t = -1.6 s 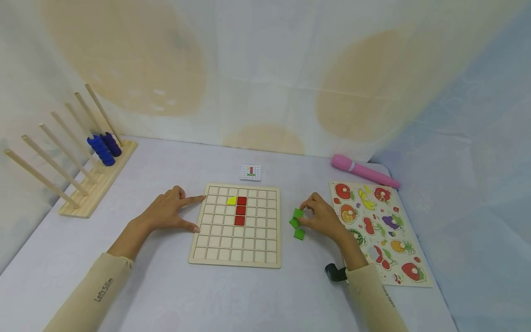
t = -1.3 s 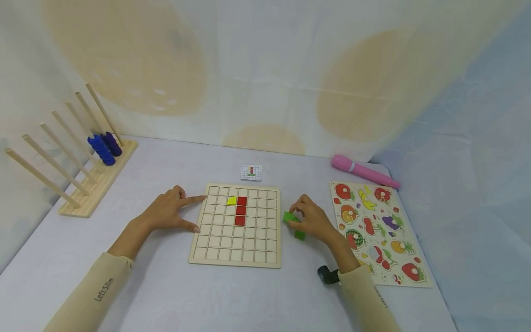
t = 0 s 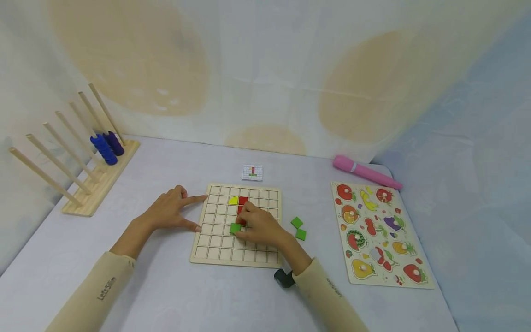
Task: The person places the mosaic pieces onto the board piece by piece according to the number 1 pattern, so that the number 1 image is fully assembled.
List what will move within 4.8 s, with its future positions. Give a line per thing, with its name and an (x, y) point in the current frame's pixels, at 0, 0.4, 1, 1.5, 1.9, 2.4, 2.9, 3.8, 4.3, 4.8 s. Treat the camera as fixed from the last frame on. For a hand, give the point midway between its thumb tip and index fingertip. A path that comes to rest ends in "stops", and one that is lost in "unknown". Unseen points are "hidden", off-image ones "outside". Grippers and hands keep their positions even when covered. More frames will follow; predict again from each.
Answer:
green square mosaic tile: (296, 222) (296, 222) (296, 222) (296, 222) (296, 222) (296, 222) (296, 222) (296, 223) (289, 221) (272, 225)
right hand: (237, 230) (232, 231) (232, 231) (252, 223) (269, 220) (291, 217) (300, 219) (298, 225) (291, 223) (275, 227)

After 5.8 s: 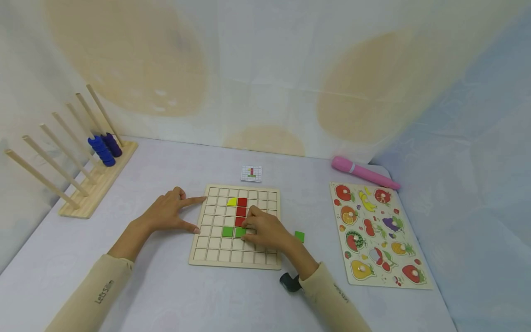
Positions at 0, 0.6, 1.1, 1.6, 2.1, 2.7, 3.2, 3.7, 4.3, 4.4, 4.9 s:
green square mosaic tile: (299, 237) (299, 237) (299, 237) (299, 237) (299, 237) (299, 236) (299, 236) (291, 234) (262, 231) (258, 232) (252, 232)
right hand: (243, 233) (242, 235) (256, 232) (273, 233) (286, 235) (297, 238) (299, 238) (289, 236) (262, 233) (258, 233) (252, 234)

